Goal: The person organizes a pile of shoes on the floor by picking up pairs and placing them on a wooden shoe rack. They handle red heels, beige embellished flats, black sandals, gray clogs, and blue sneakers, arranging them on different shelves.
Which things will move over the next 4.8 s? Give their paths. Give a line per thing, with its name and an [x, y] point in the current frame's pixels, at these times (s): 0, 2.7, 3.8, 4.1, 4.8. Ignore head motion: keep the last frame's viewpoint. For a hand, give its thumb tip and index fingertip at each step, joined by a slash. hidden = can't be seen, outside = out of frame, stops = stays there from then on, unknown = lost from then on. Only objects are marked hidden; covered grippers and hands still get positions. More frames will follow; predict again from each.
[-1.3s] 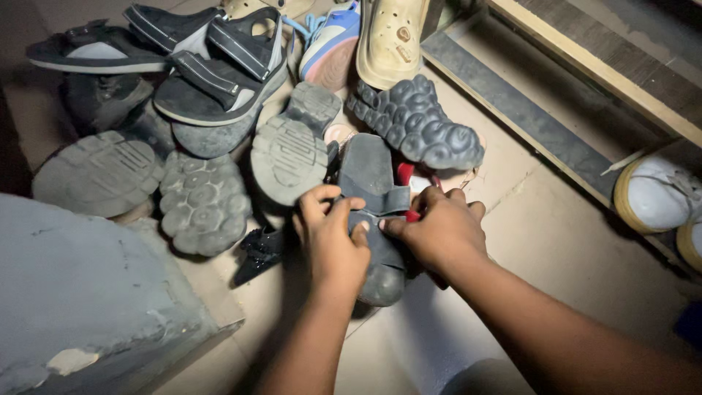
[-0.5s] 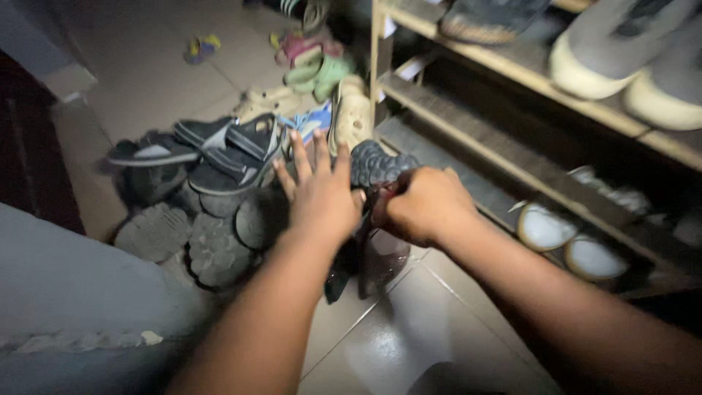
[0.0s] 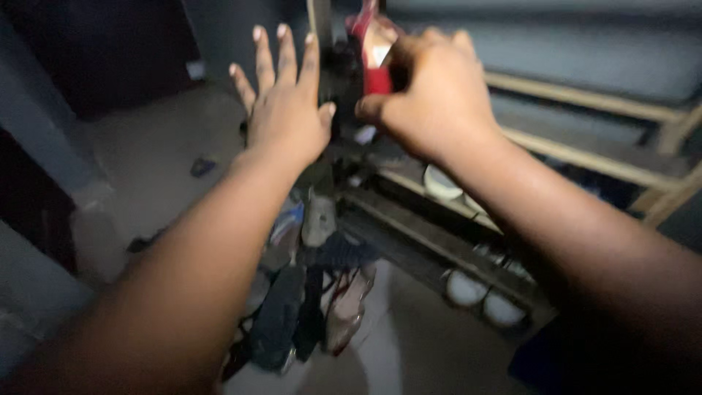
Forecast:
red patent slingback heel: [376, 57] hidden outside outside hidden
left hand: [330, 113]/[310, 38] [701, 12]/outside [681, 27]/outside [581, 74]/[586, 13] [341, 280]/[336, 255]

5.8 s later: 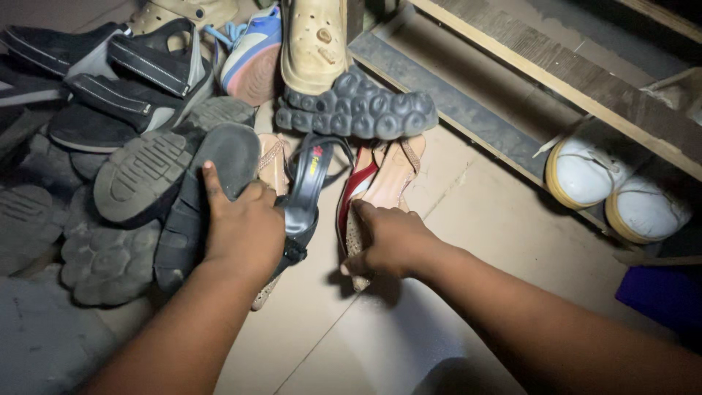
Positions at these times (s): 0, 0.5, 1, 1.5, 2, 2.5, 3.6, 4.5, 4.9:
red patent slingback heel: [356, 192] [363, 251] [385, 238] [376, 224] [340, 186] hidden hidden hidden hidden
beige embellished slingback shoe: [380, 208] [360, 214] [428, 145] [411, 171] [478, 184] hidden hidden hidden hidden
dark gray slide sandal: [206, 206] [211, 231] [216, 265] [201, 286] stops
black pointed slingback heel: [302, 208] [310, 204] [320, 233] [287, 294] stops
left hand: [272, 224]/[270, 225] [308, 275]/[295, 241] [331, 238]/[324, 230] [360, 196]/[375, 193] [322, 164]/[301, 125] unknown
right hand: [350, 268]/[358, 204] [339, 213]/[352, 181] [429, 84]/[418, 89] [387, 134]/[378, 126] [440, 214]/[403, 176] unknown

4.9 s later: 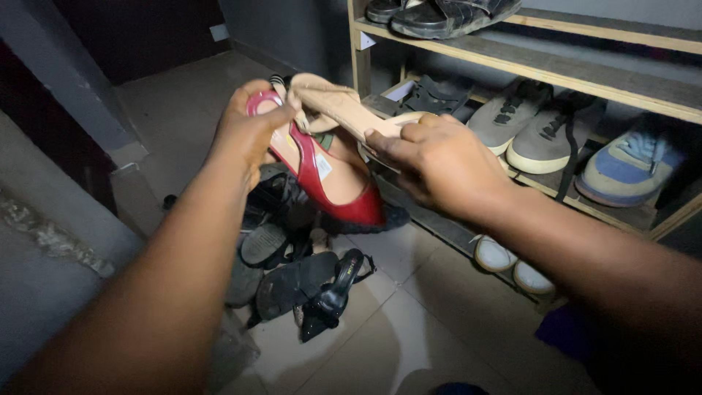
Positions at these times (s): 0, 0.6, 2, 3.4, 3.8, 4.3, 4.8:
red patent slingback heel: [324, 170] [355, 199] [385, 279] [382, 301] [382, 301] [382, 301] [375, 306]
beige embellished slingback shoe: [367, 123] [369, 139] [381, 194] [352, 213] [334, 217] [334, 221] [336, 225]
left hand: [296, 101]/[260, 81] [295, 108]/[293, 101] [395, 195]/[402, 198] [349, 215]/[335, 195] [331, 219]/[316, 200] [328, 221]/[316, 202] [331, 225]/[319, 206]
right hand: [401, 174]/[371, 136] [401, 182]/[370, 151] [396, 221]/[390, 208] [393, 260]/[394, 224] [379, 229]/[371, 208] [384, 238]/[387, 217] [382, 296]/[383, 275]

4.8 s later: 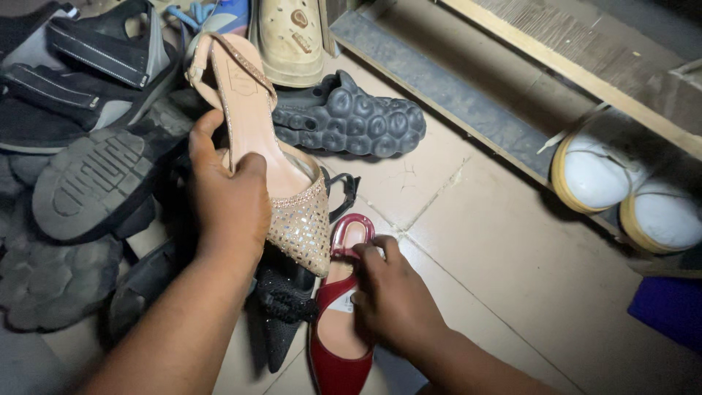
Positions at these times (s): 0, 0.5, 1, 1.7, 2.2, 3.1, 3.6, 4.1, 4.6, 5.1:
red patent slingback heel: [344, 313] [355, 282] hidden hidden hidden hidden hidden hidden hidden hidden
beige embellished slingback shoe: [269, 159] [255, 168] hidden hidden hidden hidden hidden hidden hidden hidden
left hand: [257, 159]/[225, 110] [249, 137]/[249, 126] unknown
right hand: [357, 290]/[361, 250] [367, 202]/[357, 205] unknown

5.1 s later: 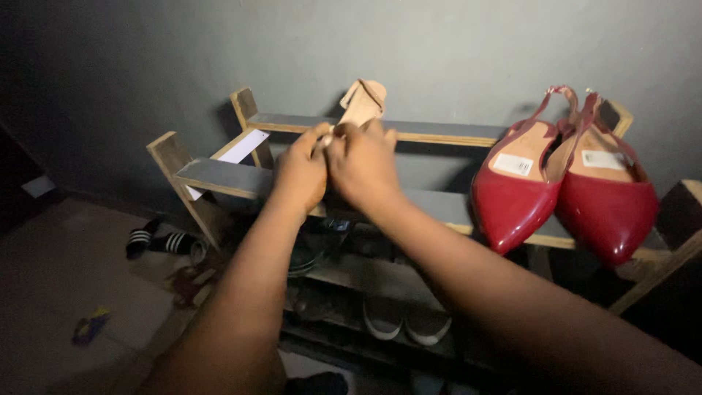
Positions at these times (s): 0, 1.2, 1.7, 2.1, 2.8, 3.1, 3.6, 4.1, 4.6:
red patent slingback heel: [604, 184] [604, 184] [626, 185] [662, 151] [624, 186] [619, 169] [609, 168] [586, 180] [597, 173]
red patent slingback heel: [520, 181] [520, 181] [572, 165] [566, 164] [548, 163] [525, 150] [536, 149] [520, 157] [521, 158]
beige embellished slingback shoe: [355, 126] [341, 156] [383, 150] stops
left hand: [329, 140]/[328, 126] [320, 158]/[318, 151] [577, 162]/[582, 142] [582, 166]/[561, 166] [550, 154]/[547, 141] [469, 80]/[470, 65] [535, 190]/[544, 136] [522, 194]/[526, 143] [520, 170]/[508, 127]
right hand: [333, 141]/[338, 133] [383, 160]/[406, 105] [607, 162]/[603, 129] [605, 162]/[596, 129] [622, 158]/[607, 116] outside [578, 190]/[597, 161] [568, 216]/[585, 171] [575, 237]/[577, 143]

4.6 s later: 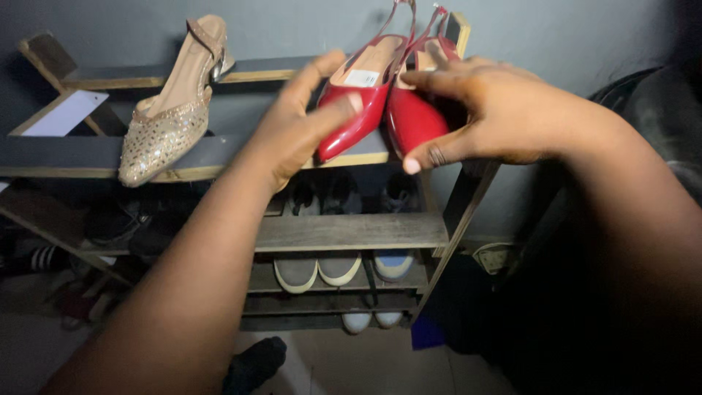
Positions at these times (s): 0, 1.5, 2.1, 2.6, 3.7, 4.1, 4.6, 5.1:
red patent slingback heel: [421, 99] [456, 82] [443, 80] [425, 104] [419, 77] [408, 14] [352, 62] [362, 97]
red patent slingback heel: [358, 93] [364, 93] [363, 96] [353, 85] [351, 67] [394, 106] [444, 64] [427, 88]
left hand: [357, 106]/[347, 60] [454, 48]/[418, 5] [383, 93]/[375, 98] [367, 103]/[366, 60] [364, 128]/[358, 70] [397, 145]/[386, 87] [291, 82]/[290, 46] [375, 139]/[356, 88]
right hand: [410, 167]/[407, 70] [447, 119]/[450, 5] [425, 134]/[417, 60] [405, 133]/[396, 66] [419, 106]/[420, 77] [382, 61]/outside [329, 116]/[339, 56] [396, 140]/[413, 73]

